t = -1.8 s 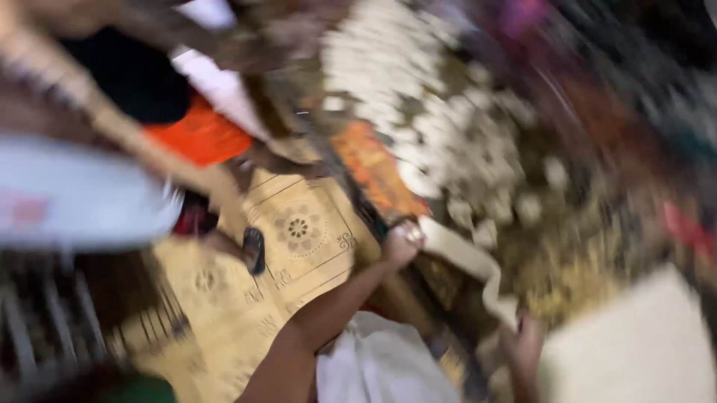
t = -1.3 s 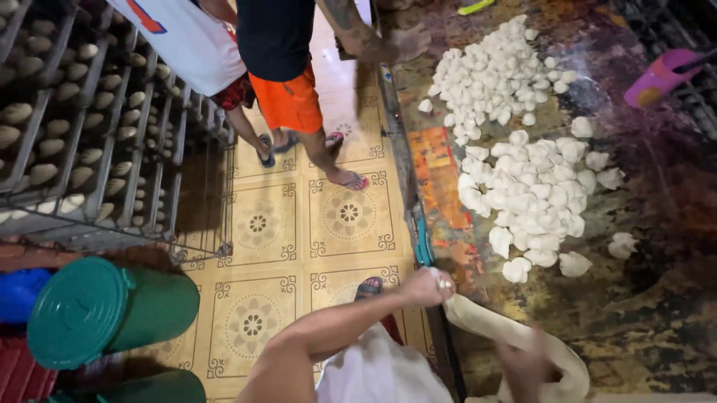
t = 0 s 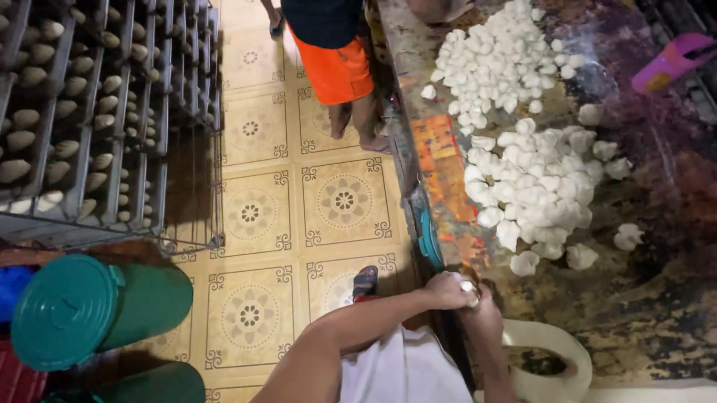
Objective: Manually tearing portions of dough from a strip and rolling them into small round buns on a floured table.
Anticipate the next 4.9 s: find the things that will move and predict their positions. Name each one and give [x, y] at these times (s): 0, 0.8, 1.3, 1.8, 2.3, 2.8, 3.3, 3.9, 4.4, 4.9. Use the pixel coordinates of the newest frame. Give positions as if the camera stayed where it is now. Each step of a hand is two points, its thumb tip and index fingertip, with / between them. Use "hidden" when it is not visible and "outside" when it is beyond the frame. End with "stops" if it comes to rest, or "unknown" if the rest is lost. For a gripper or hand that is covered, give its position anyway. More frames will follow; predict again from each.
long dough strip: [560, 341] [574, 346] [576, 356] [578, 356] [568, 356] [567, 360] [571, 358] [568, 360] [557, 354] [545, 343]
left hand: [475, 297]/[470, 297] [485, 281]/[474, 283] [506, 271]/[512, 233] [495, 284]/[481, 288] [513, 259]/[509, 225] [492, 299]/[482, 301] [518, 264]/[522, 222] [492, 308]/[500, 304] [515, 267]/[503, 259] [479, 302]/[491, 296]
right hand: [458, 304]/[477, 283] [463, 288]/[471, 289] [479, 277]/[490, 268] [466, 288]/[477, 288] [467, 286]/[477, 286] [467, 307]/[480, 299] [480, 290]/[491, 284] [488, 319]/[507, 299] [462, 306]/[468, 296] [471, 314]/[482, 306]

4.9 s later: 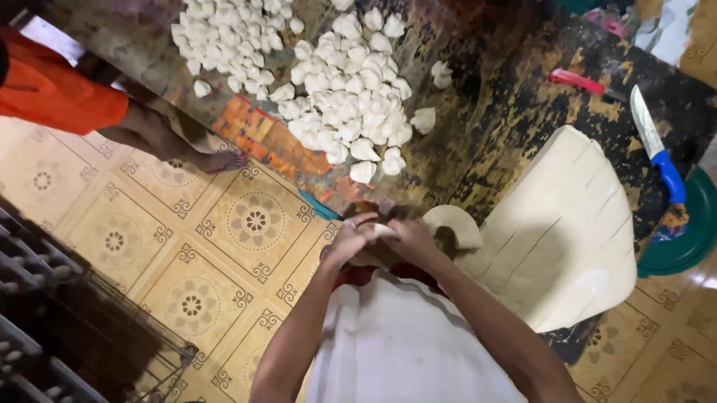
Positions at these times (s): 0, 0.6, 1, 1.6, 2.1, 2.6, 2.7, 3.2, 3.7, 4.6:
long dough strip: [443, 217] [441, 219] [438, 236] [443, 242] [425, 240] [391, 229] [392, 224] [386, 224] [384, 234] [391, 232]
left hand: [376, 235]/[381, 221] [385, 206]/[379, 215] [373, 206]/[364, 167] [393, 232]/[394, 232] [379, 183]/[364, 180] [386, 231]/[388, 209] [394, 231]/[396, 214] [387, 201]/[379, 206] [389, 246]/[390, 229] [386, 202]/[381, 213]
right hand: [385, 243]/[387, 230] [381, 230]/[387, 233] [365, 223]/[374, 202] [394, 245]/[396, 225] [383, 236]/[387, 229] [386, 240]/[394, 223] [386, 239]/[392, 222] [376, 235]/[385, 233] [385, 252]/[381, 226] [380, 247]/[388, 244]

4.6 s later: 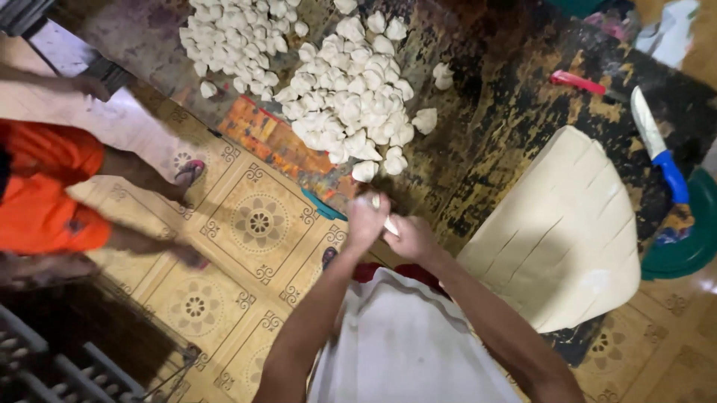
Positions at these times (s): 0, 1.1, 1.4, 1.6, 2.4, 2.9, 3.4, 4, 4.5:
long dough strip: [390, 225] [379, 236] [348, 236] hidden hidden hidden hidden hidden hidden
long dough strip: hidden hidden hidden hidden [537, 199] [526, 199] [480, 214] [443, 221] [494, 244]
left hand: [385, 195]/[381, 206] [387, 223]/[381, 227] [371, 196]/[360, 199] [364, 156]/[347, 116] [485, 254]/[475, 253] [586, 152]/[595, 134] [422, 196]/[415, 183] [410, 217]/[411, 193] [434, 262]/[433, 234]
right hand: [380, 240]/[387, 237] [375, 249]/[378, 239] [338, 235]/[347, 243] [300, 232]/[306, 232] [542, 250]/[543, 240] [547, 215]/[570, 199] [488, 242]/[520, 229] [469, 269]/[474, 238] [528, 252]/[528, 244]

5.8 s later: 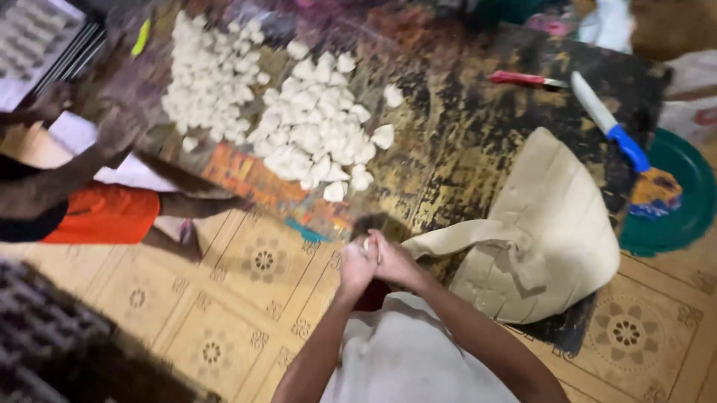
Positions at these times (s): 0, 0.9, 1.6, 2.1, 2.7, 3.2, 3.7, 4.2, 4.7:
long dough strip: [459, 235] [464, 249] [484, 229] [495, 236] [486, 233] [478, 235] [470, 237] [487, 235] [495, 258]
left hand: [373, 237]/[370, 245] [388, 211]/[383, 191] [404, 222]/[400, 229] [381, 196]/[356, 196] [405, 235]/[402, 234] [393, 204]/[373, 204] [410, 257]/[412, 240] [415, 223]/[409, 229] [424, 244]/[419, 242]
right hand: [367, 266]/[370, 239] [380, 231]/[387, 210] [392, 245]/[401, 238] [383, 240]/[387, 196] [404, 253]/[411, 231] [391, 260]/[398, 259] [418, 266]/[417, 245] [406, 247]/[419, 249] [399, 252]/[401, 237]

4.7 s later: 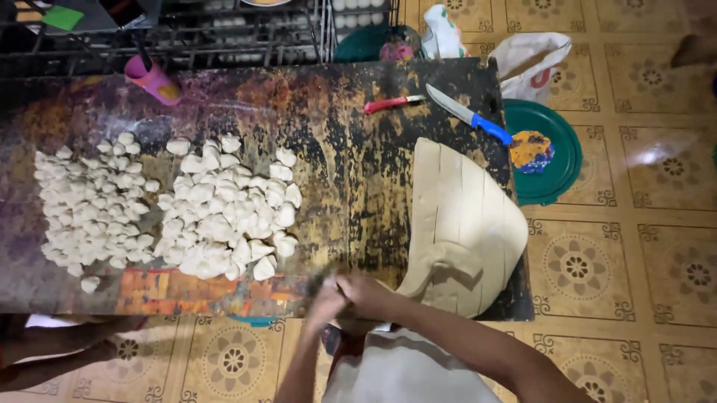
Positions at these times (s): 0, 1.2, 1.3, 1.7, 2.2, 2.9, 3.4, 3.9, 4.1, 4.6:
long dough strip: [423, 269] [410, 290] [421, 279] [423, 292] [408, 286] [398, 287] [354, 284] [353, 279] [358, 288] [331, 297]
left hand: [360, 285]/[356, 283] [347, 293]/[336, 276] [356, 295]/[354, 286] [371, 282]/[373, 275] [345, 252]/[346, 263] [356, 292]/[351, 273] [359, 288]/[356, 280] [342, 272]/[352, 290] [326, 257]/[320, 259] [318, 299]/[320, 280]
right hand: [338, 304]/[335, 288] [335, 294]/[329, 280] [355, 308]/[347, 285] [369, 299]/[362, 275] [356, 294]/[362, 287] [363, 301]/[362, 287] [362, 291]/[362, 287] [354, 289]/[363, 283] [357, 291]/[355, 282] [329, 306]/[336, 296]

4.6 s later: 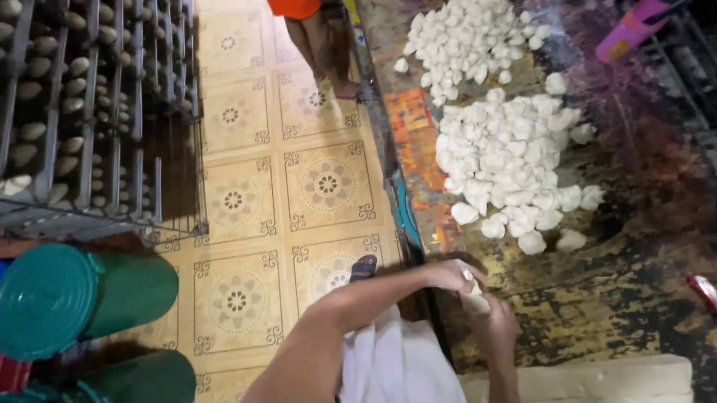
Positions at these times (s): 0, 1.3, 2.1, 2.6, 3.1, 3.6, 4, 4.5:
long dough strip: [475, 299] [457, 291] [478, 322] [467, 293] [513, 312] hidden hidden hidden
long dough strip: hidden hidden [546, 362] [546, 362] [546, 362] [546, 362] [546, 362] [532, 368]
left hand: [474, 289]/[484, 281] [501, 246]/[491, 215] [482, 316]/[479, 313] [460, 276]/[446, 275] [469, 254]/[460, 237] [500, 374]/[491, 362] [622, 382]/[625, 364] outside/[624, 391]
right hand: [468, 301]/[475, 302] [449, 290]/[461, 285] [464, 331]/[503, 312] [485, 325]/[478, 345] [508, 291]/[521, 291] outside outside outside

